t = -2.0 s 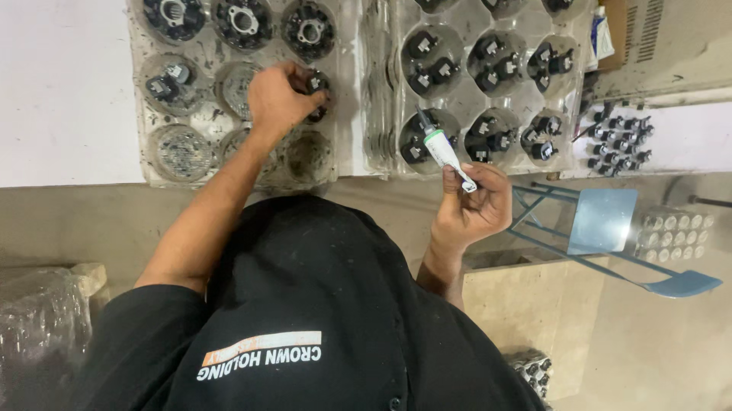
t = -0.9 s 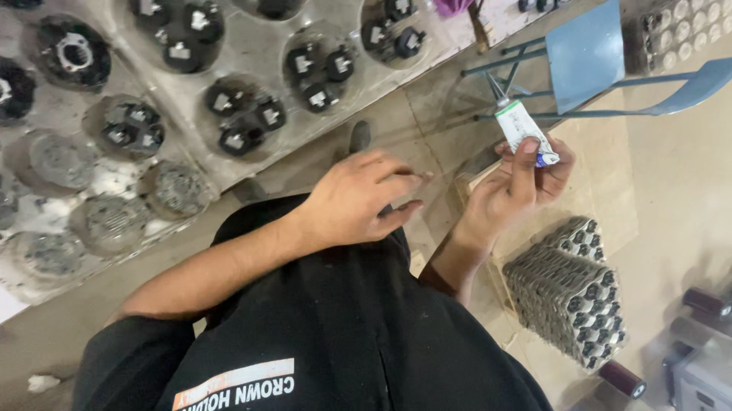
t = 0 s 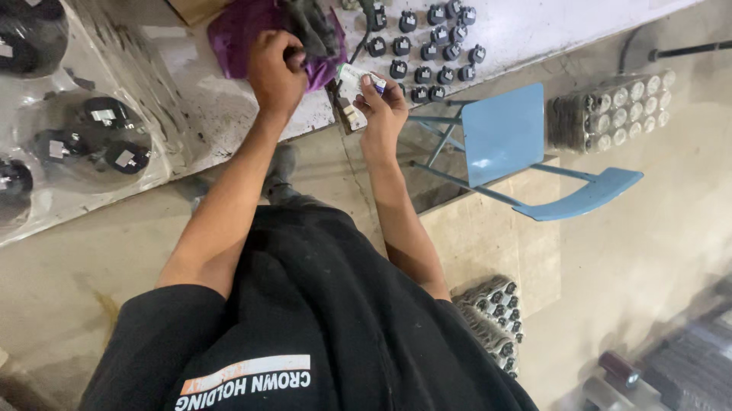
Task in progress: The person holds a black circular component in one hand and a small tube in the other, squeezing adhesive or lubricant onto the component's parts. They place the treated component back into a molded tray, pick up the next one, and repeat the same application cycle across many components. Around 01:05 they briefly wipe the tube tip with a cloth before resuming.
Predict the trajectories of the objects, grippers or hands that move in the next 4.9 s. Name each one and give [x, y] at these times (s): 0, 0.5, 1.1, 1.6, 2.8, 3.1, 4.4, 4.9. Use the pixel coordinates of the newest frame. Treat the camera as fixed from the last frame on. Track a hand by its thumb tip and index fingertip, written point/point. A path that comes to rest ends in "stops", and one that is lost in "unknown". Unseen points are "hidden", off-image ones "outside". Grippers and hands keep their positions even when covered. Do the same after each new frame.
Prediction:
white adhesive tube: [357, 82] [324, 69] [318, 90] [318, 102] [339, 106] [337, 105] [330, 77] [364, 65]
grey cloth glove: [311, 25] [291, 50] [301, 45] [306, 54] [317, 42] [357, 62] [327, 47] [312, 5]
left hand: [298, 50]/[296, 45] [277, 54]/[277, 54] [287, 58]/[285, 58] [283, 60]/[289, 60] [304, 89]/[299, 64] [315, 91]/[308, 72] [286, 63]/[283, 52] [293, 13]/outside
right hand: [368, 80]/[373, 78] [335, 69]/[337, 68] [325, 103]/[323, 104] [325, 120]/[320, 117] [364, 115]/[353, 109] [358, 104]/[350, 99] [341, 84]/[338, 77] [378, 77]/[376, 74]

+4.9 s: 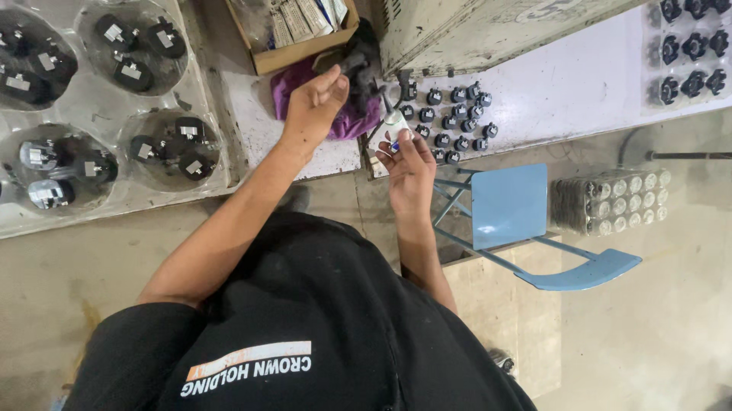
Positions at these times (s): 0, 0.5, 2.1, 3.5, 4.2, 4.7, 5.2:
white adhesive tube: [395, 126] [364, 119] outside outside outside outside outside
left hand: [343, 78]/[344, 69] [280, 192]/[291, 160] outside outside outside outside outside
right hand: [405, 136]/[404, 134] [380, 131]/[367, 126] [2, 142]/outside outside outside outside outside

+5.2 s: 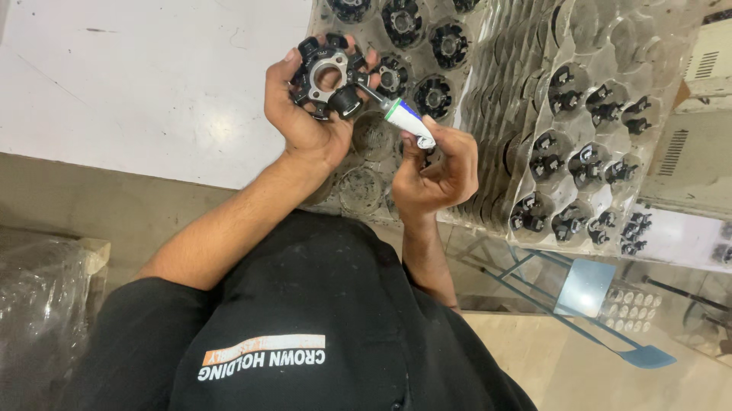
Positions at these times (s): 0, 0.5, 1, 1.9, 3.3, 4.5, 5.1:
white adhesive tube: [407, 120] [389, 119] [390, 112] [432, 138] [415, 120] [413, 114] [410, 114]
black circular stator: [329, 79] [324, 82] [316, 72] [334, 55] stops
black circular stator: [350, 6] [350, 6] [350, 6] hidden [409, 16] [376, 43] [375, 41]
left hand: [289, 53]/[331, 39] [286, 58]/[324, 50] [275, 42]/[317, 39] unknown
right hand: [409, 127]/[434, 128] [391, 126]/[416, 130] [396, 122]/[413, 118] [440, 147]/[438, 141] [419, 126]/[437, 123] stops

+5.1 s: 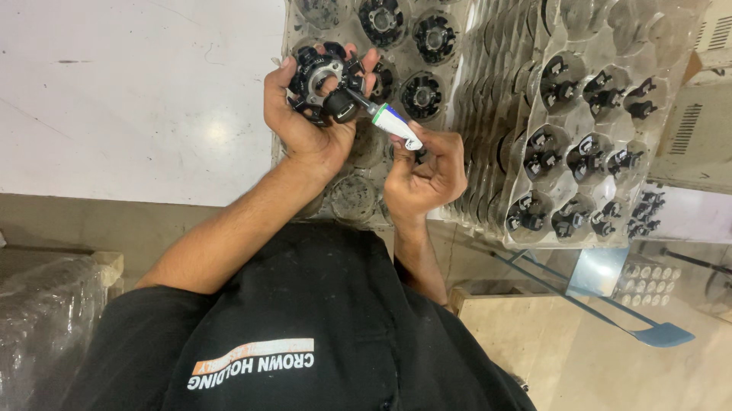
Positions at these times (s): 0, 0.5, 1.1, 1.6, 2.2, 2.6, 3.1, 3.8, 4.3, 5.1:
white adhesive tube: [393, 123] [435, 138] [455, 158] [447, 144] [417, 152] [410, 154] [409, 149] [410, 143] [402, 146] [469, 169]
black circular stator: [326, 83] [325, 37] [323, 5] stops
black circular stator: [382, 82] [382, 82] [387, 81] [410, 122] [362, 177] [356, 150] [351, 121] [334, 113] [332, 110] [367, 88]
right hand: [401, 134]/[417, 130] [436, 149]/[456, 142] [461, 167]/[464, 158] [455, 154]/[452, 143] [416, 159]/[442, 160] [417, 159]/[432, 164] [418, 156]/[433, 158] [412, 148]/[435, 150] [404, 153]/[428, 156] [478, 178]/[479, 168]

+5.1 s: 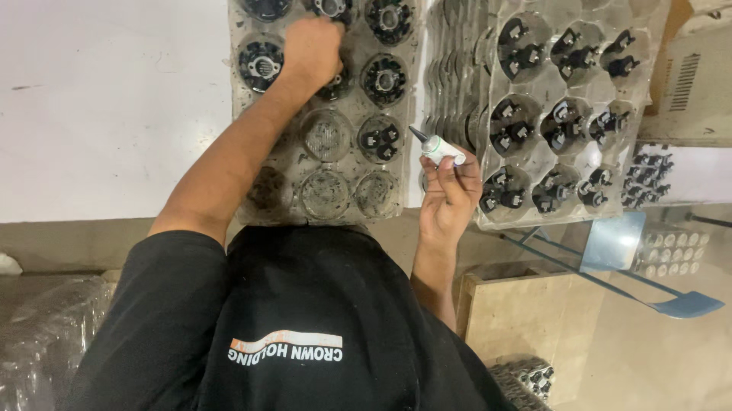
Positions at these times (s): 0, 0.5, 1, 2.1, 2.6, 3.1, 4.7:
white adhesive tube: [441, 151] [430, 148] [401, 117] [364, 129] [366, 128] [366, 125] [441, 180]
black circular stator: [331, 8] [348, 28] [305, 72] [277, 100] [274, 89] [288, 99] hidden
left hand: [340, 54]/[335, 36] [368, 38]/[346, 12] [282, 43]/[309, 10] [289, 72]/[311, 40] [258, 59]/[288, 24] [260, 69]/[296, 50] unknown
right hand: [451, 159]/[452, 148] [440, 157]/[446, 141] [407, 130]/[428, 120] [375, 137]/[388, 146] [377, 138]/[392, 143] [374, 136]/[393, 145] [443, 189]/[466, 188]

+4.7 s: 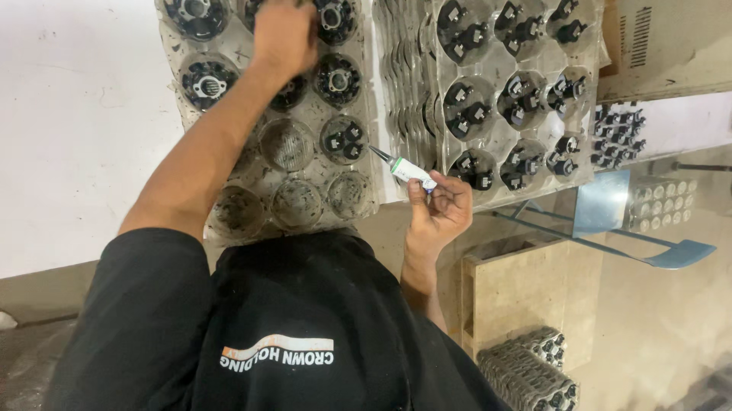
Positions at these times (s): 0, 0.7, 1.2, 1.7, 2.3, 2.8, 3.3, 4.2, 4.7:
white adhesive tube: [409, 172] [400, 150] [353, 109] [344, 140] [332, 148] [330, 149] [330, 150] [330, 147] [349, 142]
black circular stator: [337, 80] [343, 134] [274, 82] [255, 108] [258, 116] [255, 115] [256, 114] [255, 119] [267, 108]
right hand: [413, 181]/[435, 177] [411, 165]/[410, 144] [365, 119]/[375, 108] [352, 149]/[374, 149] [343, 154]/[357, 157] [342, 157]/[355, 161] [340, 159]/[354, 154] [337, 155]/[360, 159] [358, 151]/[382, 151]

